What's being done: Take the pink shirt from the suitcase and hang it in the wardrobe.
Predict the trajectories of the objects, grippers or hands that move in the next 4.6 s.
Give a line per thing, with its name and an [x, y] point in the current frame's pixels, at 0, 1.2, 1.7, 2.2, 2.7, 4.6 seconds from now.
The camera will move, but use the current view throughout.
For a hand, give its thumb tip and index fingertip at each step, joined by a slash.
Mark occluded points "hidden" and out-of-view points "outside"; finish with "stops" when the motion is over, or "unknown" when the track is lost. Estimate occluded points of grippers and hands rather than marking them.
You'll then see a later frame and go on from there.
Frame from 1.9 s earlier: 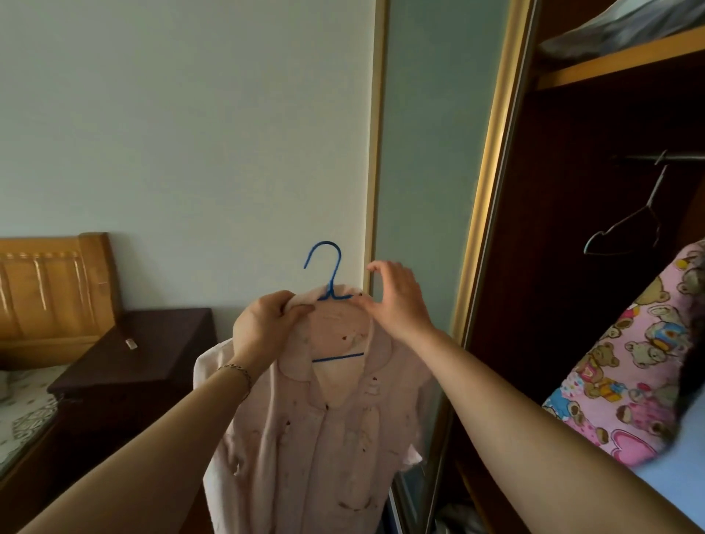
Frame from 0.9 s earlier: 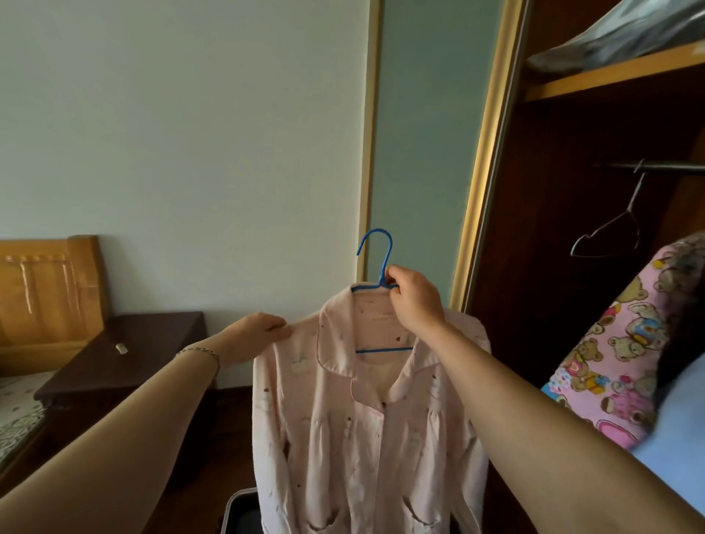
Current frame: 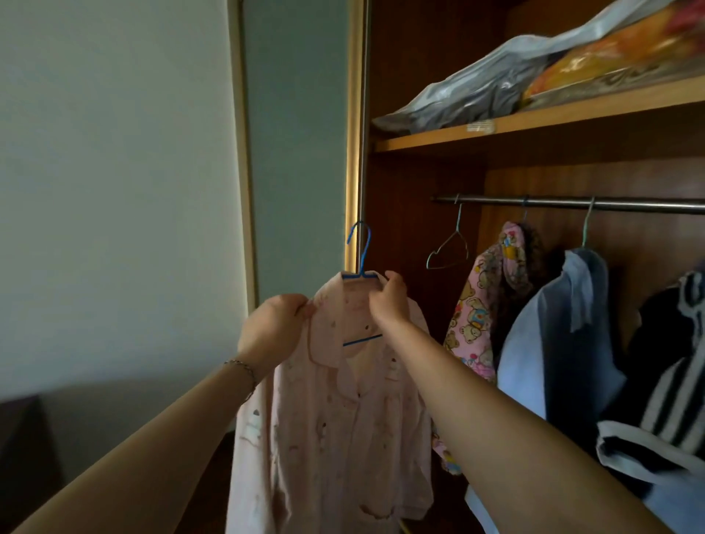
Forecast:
pink shirt on a blue hanger: [342, 413] [430, 332] [459, 331] [478, 330] [475, 316] [459, 321]
pink teddy-bear print garment: [476, 325] [504, 329] [533, 343] [544, 338] [550, 285] [518, 368]
left hand: [311, 301]/[298, 322] [414, 261]/[416, 274] [449, 259]/[450, 268] [473, 260]/[472, 270] [470, 255]/[471, 263] [438, 278]/[432, 264]
right hand: [377, 292]/[384, 274] [488, 250]/[519, 239] [526, 233]/[550, 229] [531, 240]/[556, 224] [511, 255]/[524, 244] [462, 305]/[452, 299]

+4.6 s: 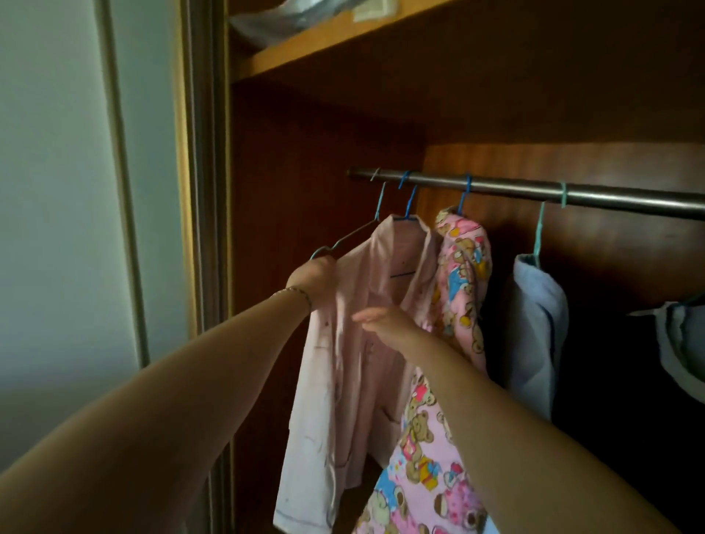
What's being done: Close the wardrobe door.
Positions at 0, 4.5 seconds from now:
gold-framed frosted sliding wardrobe door: [160, 209] outside
left hand: [333, 288]/[330, 265] outside
right hand: [367, 328]/[357, 317] outside

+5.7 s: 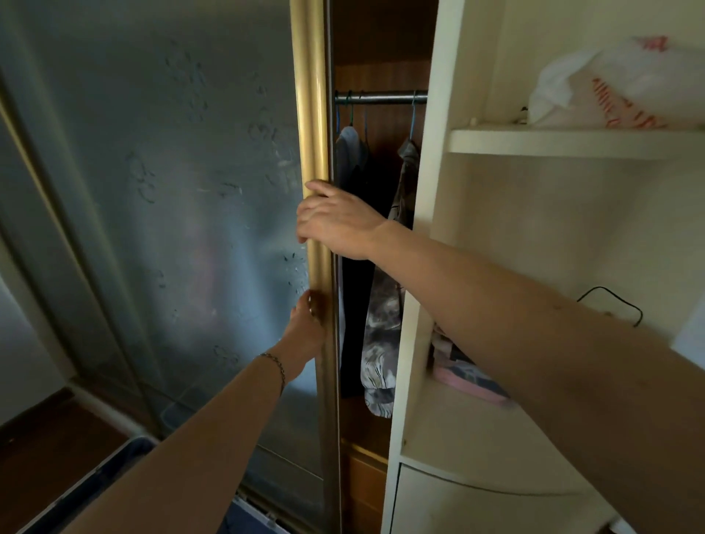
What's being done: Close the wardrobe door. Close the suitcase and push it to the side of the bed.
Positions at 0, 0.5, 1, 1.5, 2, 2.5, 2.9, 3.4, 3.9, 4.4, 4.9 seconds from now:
gold-framed frosted sliding wardrobe door: [193, 237] [197, 226] [210, 236] [215, 235] [221, 242] [224, 247] [182, 431] stops
left hand: [314, 329]/[306, 288] [331, 342]/[340, 304] [356, 339]/[351, 309] [361, 345]/[357, 310] [371, 353]/[365, 313] [381, 351]/[376, 315] [295, 334]/[307, 331] [56, 422]/[68, 416] outside [88, 495]/[97, 487] [179, 506]/[170, 498]
right hand: [314, 229]/[306, 237] [345, 225]/[328, 230] [369, 239]/[360, 254] [377, 242]/[369, 256] [387, 240]/[373, 254] [391, 240]/[380, 254] [297, 269]/[292, 272] [202, 348]/[199, 358] [142, 410]/[142, 421] [166, 461]/[165, 468] [192, 469]/[193, 463]

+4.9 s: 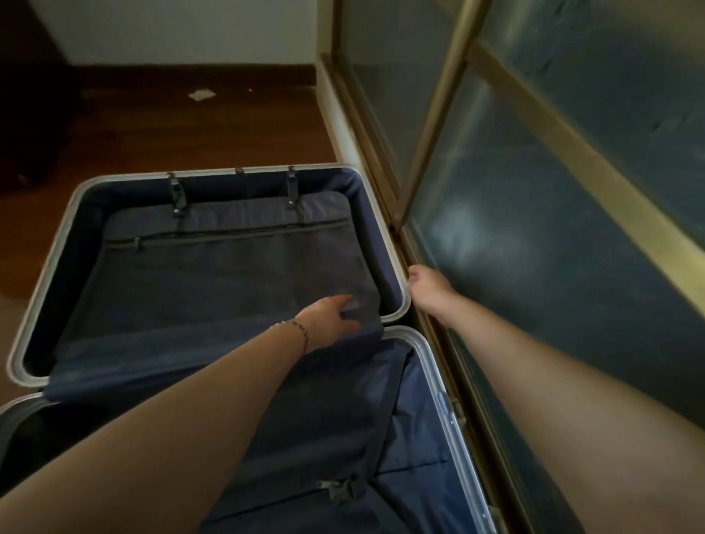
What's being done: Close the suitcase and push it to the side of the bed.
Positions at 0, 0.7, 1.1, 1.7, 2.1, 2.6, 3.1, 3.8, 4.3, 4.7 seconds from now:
silver ribbed hard-shell suitcase: [220, 352] [208, 359] [213, 357] [211, 354] [215, 354] [227, 352] [202, 325] [245, 300] [222, 304] [227, 298]
left hand: [359, 325]/[352, 295] [339, 342]/[345, 320] [375, 331]/[380, 310] [368, 326]/[378, 305] [373, 315]/[379, 291] [386, 316]/[383, 296] [372, 259]/[374, 253] outside/[283, 53] outside outside
right hand: [406, 281]/[409, 270] [372, 256]/[378, 250] [349, 232]/[363, 231] [354, 224]/[363, 226] [365, 204]/[378, 192] [386, 202]/[402, 183] [389, 207]/[399, 194] [406, 217]/[419, 197] [407, 217]/[419, 199] [365, 70]/[381, 63]

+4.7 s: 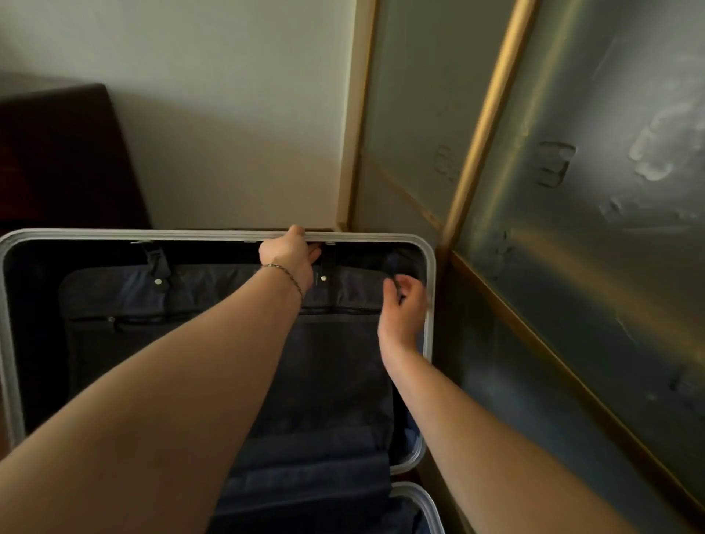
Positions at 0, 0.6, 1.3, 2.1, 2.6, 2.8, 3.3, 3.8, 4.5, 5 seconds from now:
silver ribbed hard-shell suitcase: [297, 429] [280, 430] outside outside outside outside outside outside outside outside
left hand: [303, 232]/[298, 234] [305, 250]/[304, 261] outside unknown
right hand: [388, 279]/[397, 273] [366, 239]/[367, 256] [472, 527]/[457, 522] outside outside outside outside outside outside outside

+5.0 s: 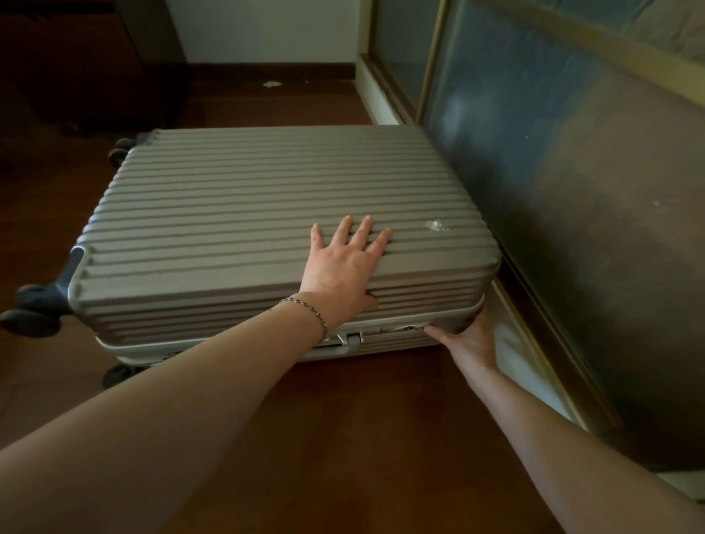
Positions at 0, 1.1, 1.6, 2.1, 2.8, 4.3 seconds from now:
silver ribbed hard-shell suitcase: [286, 226] [291, 224] [293, 211] [286, 163] [255, 70] [268, 49]
left hand: [379, 299]/[389, 222] [313, 318]/[320, 241] [309, 274]/[318, 188] [307, 180]/[311, 89] [265, 73]/[285, 22] [250, 55]/[262, 33]
right hand: [423, 326]/[462, 302] [306, 384]/[302, 369] [278, 336]/[293, 334] [258, 251]/[279, 257] [246, 88]/[273, 90] [248, 46]/[260, 43]

